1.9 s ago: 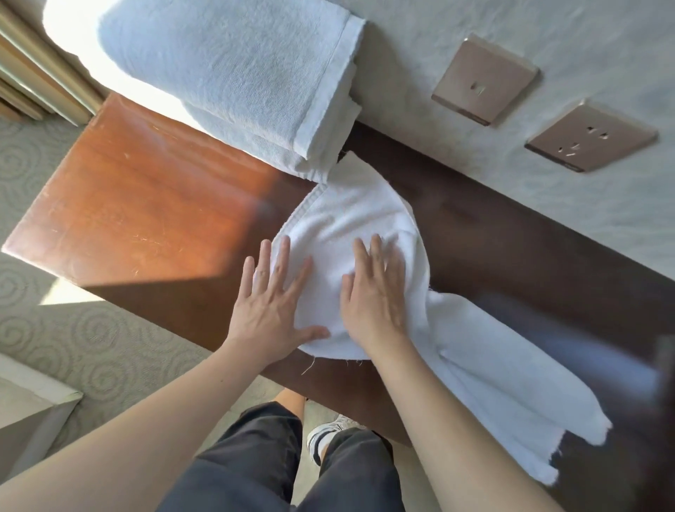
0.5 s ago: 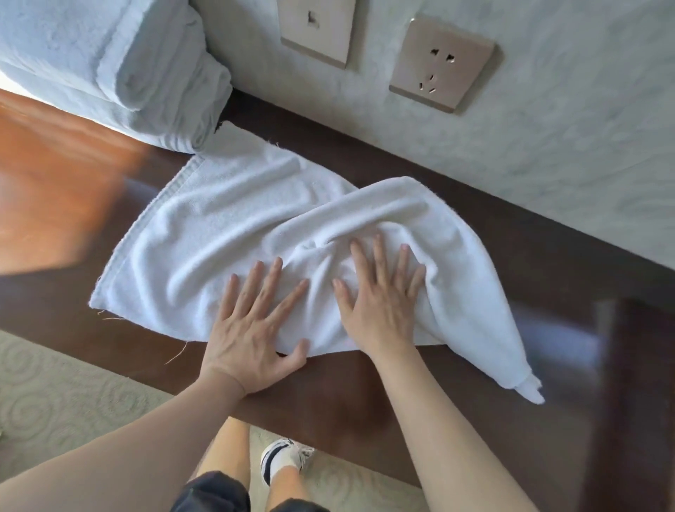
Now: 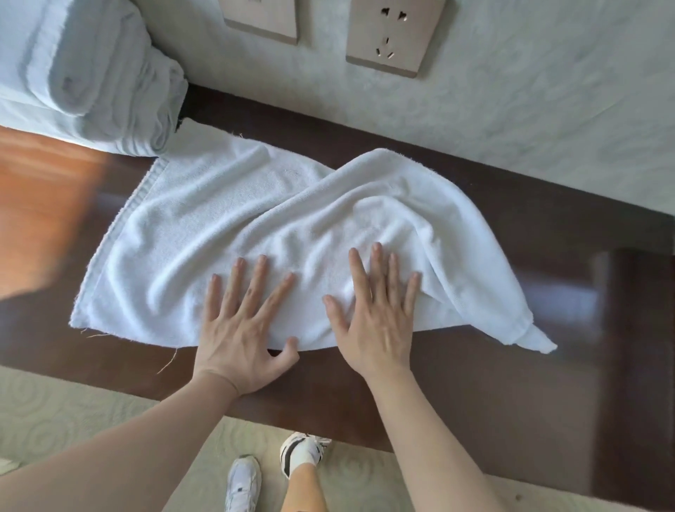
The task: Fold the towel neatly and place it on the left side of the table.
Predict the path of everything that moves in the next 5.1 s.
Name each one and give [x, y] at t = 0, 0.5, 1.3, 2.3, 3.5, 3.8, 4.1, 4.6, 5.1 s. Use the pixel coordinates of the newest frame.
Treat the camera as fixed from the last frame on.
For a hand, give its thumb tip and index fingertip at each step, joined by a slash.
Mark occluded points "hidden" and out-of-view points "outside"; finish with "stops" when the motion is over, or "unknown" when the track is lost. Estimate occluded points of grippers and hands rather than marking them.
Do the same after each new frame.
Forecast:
white hand towel: [308, 248] [302, 270] [320, 272] [364, 266] [363, 265] [366, 269] [343, 265] [351, 265] [337, 256]
left hand: [293, 337]/[286, 272] [303, 333]/[291, 274] [409, 323]/[408, 276] [412, 343]/[410, 285] [410, 345]/[410, 287] [410, 344]/[410, 287] [420, 342]/[417, 286] [342, 245]/[346, 210] [412, 270]/[423, 230]
right hand: [332, 298]/[359, 253] [380, 365]/[415, 328] [433, 347]/[452, 315] [513, 271]/[534, 237] [491, 264]/[513, 233] [492, 273]/[525, 248] [478, 284]/[511, 256] [374, 267]/[402, 234] [453, 253]/[477, 228]

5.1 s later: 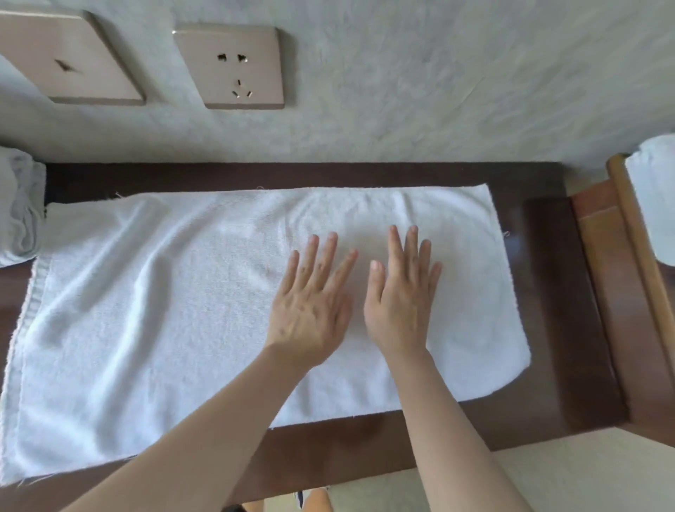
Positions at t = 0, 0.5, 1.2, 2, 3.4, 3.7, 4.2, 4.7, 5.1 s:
white hand towel: [269, 301] [289, 291] [301, 291] [321, 303] [289, 307] [300, 308] [303, 306] [301, 311] [297, 314]
left hand: [347, 290]/[346, 247] [374, 283]/[359, 239] [380, 285]/[361, 239] [422, 316]/[428, 292] [377, 335]/[363, 286] [376, 336]/[363, 287] [373, 336]/[361, 287] [376, 336]/[360, 286] [345, 323]/[341, 284]
right hand: [380, 262]/[395, 229] [451, 230]/[475, 204] [445, 340]/[470, 299] [509, 346]/[524, 326] [469, 303]/[480, 270] [456, 339]/[467, 299] [433, 239]/[443, 206] [435, 240]/[455, 209] [393, 317]/[412, 279]

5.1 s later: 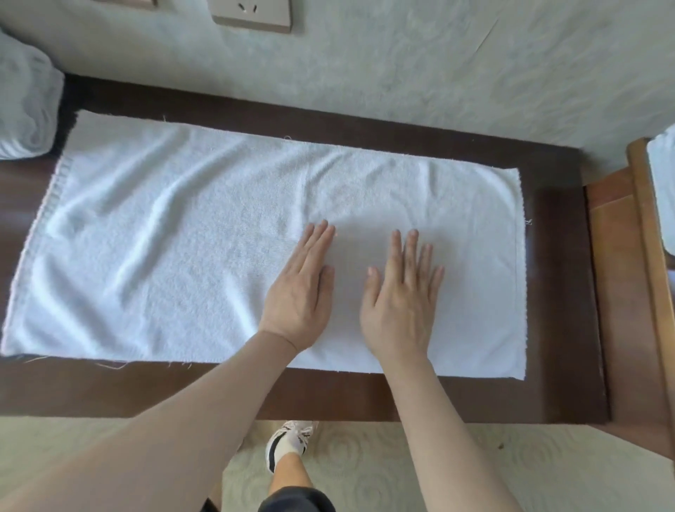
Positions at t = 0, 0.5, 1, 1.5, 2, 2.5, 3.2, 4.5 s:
white hand towel: [280, 248] [284, 246] [280, 240] [283, 238] [271, 238] [266, 246] [283, 247] [324, 254]
left hand: [324, 262]/[328, 226] [166, 257]/[156, 209] [163, 194]/[158, 148] [172, 172]/[159, 126] [97, 274]/[92, 227] [135, 298]/[139, 249] [300, 259]/[293, 218] [476, 297]/[476, 258]
right hand: [375, 266]/[401, 235] [195, 262]/[230, 223] [203, 267]/[232, 222] [203, 267]/[232, 221] [200, 265]/[230, 221] [194, 266]/[224, 221] [325, 250]/[338, 214] [492, 299]/[512, 269]

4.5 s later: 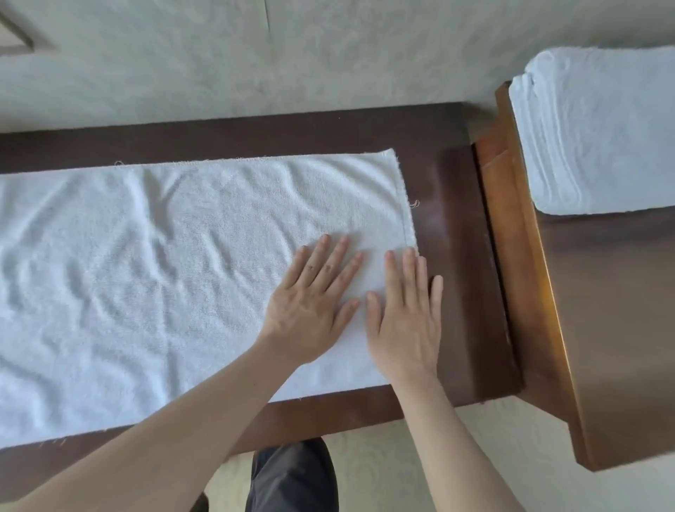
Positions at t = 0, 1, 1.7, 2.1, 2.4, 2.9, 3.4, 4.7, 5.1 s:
white hand towel: [169, 290] [94, 293] outside outside outside [15, 340] [25, 333] [43, 285] [33, 286]
left hand: [357, 296]/[355, 251] [331, 144]/[324, 157] outside outside outside outside [8, 312]/[4, 252] [12, 309]/outside [14, 310]/outside
right hand: [377, 293]/[398, 254] [268, 318]/[275, 315] outside outside outside outside/[26, 314] [60, 318]/[84, 269] [77, 188]/[110, 146] [72, 218]/[102, 175]

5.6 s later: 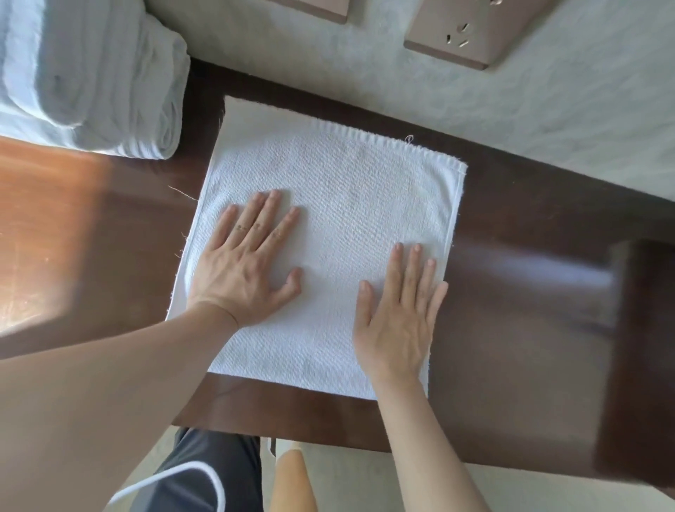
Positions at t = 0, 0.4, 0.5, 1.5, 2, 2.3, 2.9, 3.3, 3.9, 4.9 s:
white hand towel: [322, 243] [320, 248] [321, 250] [323, 252] [317, 263] [319, 266] [318, 261] [318, 258] [308, 263] [332, 184]
left hand: [294, 266]/[287, 201] [295, 265]/[285, 202] [295, 265]/[285, 202] [286, 265]/[283, 202] [256, 336]/[264, 288] [229, 279]/[223, 229] [289, 159]/[283, 108] [266, 268]/[276, 248] [234, 354]/[233, 343] [335, 169]/[336, 133]
right hand: [369, 283]/[402, 249] [354, 320]/[383, 283] [335, 307]/[371, 270] [303, 301]/[324, 257] [308, 303]/[326, 257] [307, 303]/[326, 258] [305, 302]/[328, 259] [299, 297]/[325, 258] [298, 397]/[312, 362] [352, 182]/[362, 142]

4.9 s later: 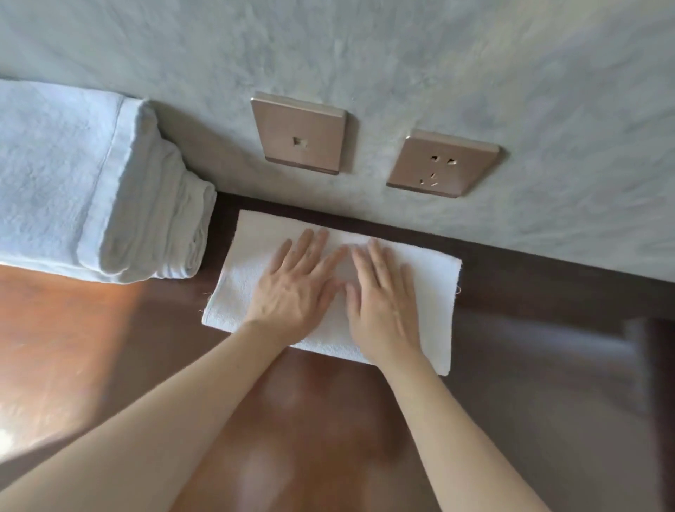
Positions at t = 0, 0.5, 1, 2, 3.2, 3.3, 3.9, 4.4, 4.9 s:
white hand towel: [335, 287] [334, 295] [355, 314] outside outside outside outside outside hidden
left hand: [336, 277]/[337, 243] [290, 274]/[277, 238] [278, 272]/[262, 297] outside outside outside outside outside unknown
right hand: [353, 285]/[361, 249] [383, 299]/[402, 264] [425, 315]/[456, 325] [60, 139]/[58, 108] outside/[73, 93] outside/[48, 78] outside outside/[88, 97] unknown

